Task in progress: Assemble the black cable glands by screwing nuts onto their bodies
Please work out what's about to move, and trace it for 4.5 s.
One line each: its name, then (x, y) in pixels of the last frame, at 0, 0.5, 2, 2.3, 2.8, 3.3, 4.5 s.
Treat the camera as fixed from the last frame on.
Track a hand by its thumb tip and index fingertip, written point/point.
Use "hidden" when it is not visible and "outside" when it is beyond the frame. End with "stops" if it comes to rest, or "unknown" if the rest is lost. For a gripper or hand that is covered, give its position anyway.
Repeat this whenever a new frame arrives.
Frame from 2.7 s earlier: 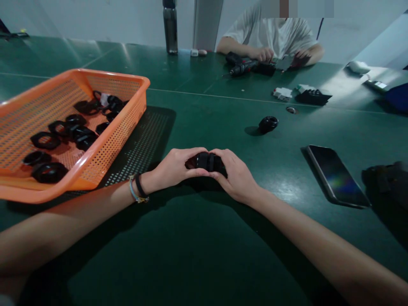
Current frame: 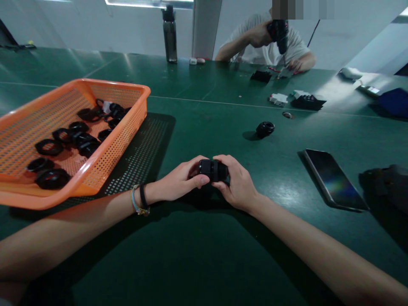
black cable gland with nut: (212, 170) (213, 170) (211, 167) (211, 166) (211, 164) (205, 161) (208, 161)
left hand: (215, 178)/(210, 173) (214, 178)/(213, 167) (214, 173)/(207, 172) (214, 174)/(210, 169) (213, 168)/(206, 171) (199, 143)/(202, 169) (202, 148)/(206, 160)
right hand: (212, 184)/(211, 162) (215, 182)/(211, 161) (212, 174)/(211, 161) (213, 173)/(210, 162) (215, 167)/(212, 162) (214, 155)/(207, 158) (219, 151)/(211, 154)

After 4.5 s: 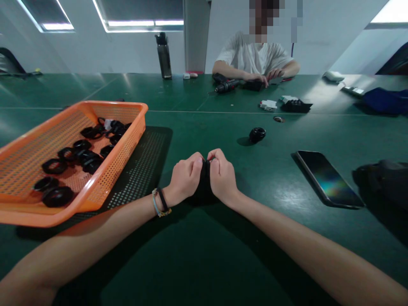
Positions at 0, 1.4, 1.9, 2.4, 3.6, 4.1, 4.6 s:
left hand: (199, 158)/(204, 169) (196, 159)/(201, 172) (201, 155)/(201, 179) (196, 159)/(203, 174) (190, 157)/(195, 163) (190, 153)/(197, 164) (194, 153)/(198, 161)
right hand: (215, 159)/(208, 163) (213, 162)/(210, 166) (213, 169)/(208, 169) (213, 167)/(211, 171) (196, 170)/(197, 161) (200, 166)/(200, 164) (200, 166)/(200, 160)

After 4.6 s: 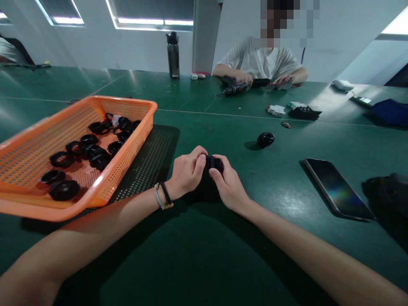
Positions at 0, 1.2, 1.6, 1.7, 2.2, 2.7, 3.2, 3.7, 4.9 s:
black cable gland with nut: (211, 164) (210, 166) (210, 166) (210, 164) (211, 169) (208, 171) (209, 171) (214, 167) (217, 175)
left hand: (203, 154)/(206, 162) (201, 155)/(206, 163) (202, 155)/(205, 163) (201, 154)/(206, 163) (203, 152)/(206, 174) (196, 155)/(206, 172) (195, 157)/(208, 170) (202, 156)/(210, 166) (208, 160)/(213, 176)
right hand: (209, 167)/(207, 161) (209, 168)/(207, 164) (210, 167)/(205, 166) (209, 166)/(207, 163) (210, 181)/(206, 161) (208, 183)/(206, 164) (209, 180)/(208, 165) (213, 170)/(213, 162) (225, 166)/(218, 171)

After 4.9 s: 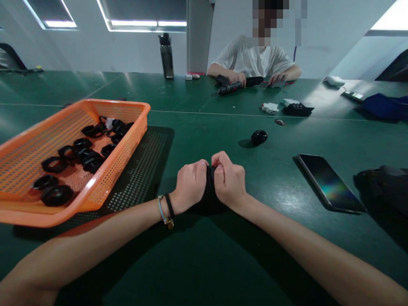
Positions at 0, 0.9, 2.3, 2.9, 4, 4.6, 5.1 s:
black cable gland with nut: (210, 174) (212, 170) (213, 168) (214, 165) (210, 170) (213, 169) (212, 161)
left hand: (201, 160)/(207, 175) (207, 158)/(209, 169) (202, 155)/(206, 168) (207, 151)/(210, 166) (201, 155)/(211, 170) (210, 161)/(209, 167) (205, 149)/(206, 157)
right hand: (218, 165)/(212, 170) (219, 160)/(213, 164) (219, 159)/(214, 163) (221, 156)/(215, 158) (218, 163)/(211, 164) (220, 161)/(214, 166) (216, 152)/(209, 157)

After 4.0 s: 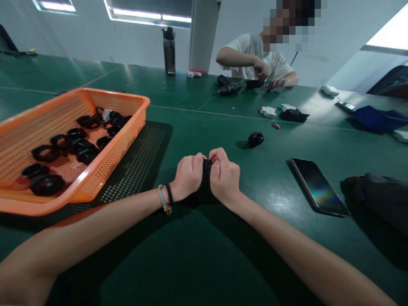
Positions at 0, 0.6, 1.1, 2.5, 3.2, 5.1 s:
black cable gland with nut: (207, 168) (210, 167) (209, 159) (249, 156) (274, 147) (271, 141)
left hand: (199, 153)/(208, 168) (207, 159)/(206, 165) (203, 147)/(203, 155) (212, 158)/(212, 161) (214, 163)/(212, 168) (209, 225)/(207, 216)
right hand: (215, 161)/(208, 163) (217, 160)/(211, 164) (213, 151)/(207, 155) (246, 161)/(247, 154) (270, 150)/(271, 145) (208, 165)/(202, 155)

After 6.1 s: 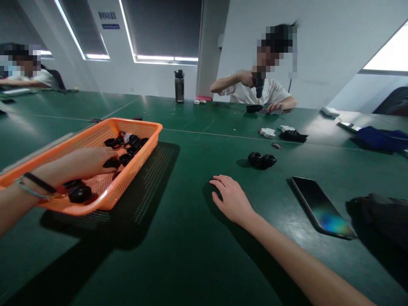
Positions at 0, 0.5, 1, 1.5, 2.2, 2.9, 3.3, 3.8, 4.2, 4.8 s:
black threaded gland body: (147, 169) (175, 167) (206, 189) (206, 192) (206, 192) (206, 192) (206, 192) (206, 192) (207, 191) (213, 176)
black gland cap nut: (111, 143) (111, 143) (111, 143) (111, 143) (111, 141) (113, 134) (171, 159) (190, 191) (189, 189) (198, 174)
right hand: (214, 191)/(208, 183) (214, 191)/(208, 183) (220, 189)/(210, 185) (220, 190)/(210, 184) (219, 188)/(210, 184) (219, 188)/(211, 185) (218, 188)/(210, 184) (218, 189)/(210, 185) (208, 198)/(209, 178) (208, 181)/(209, 172)

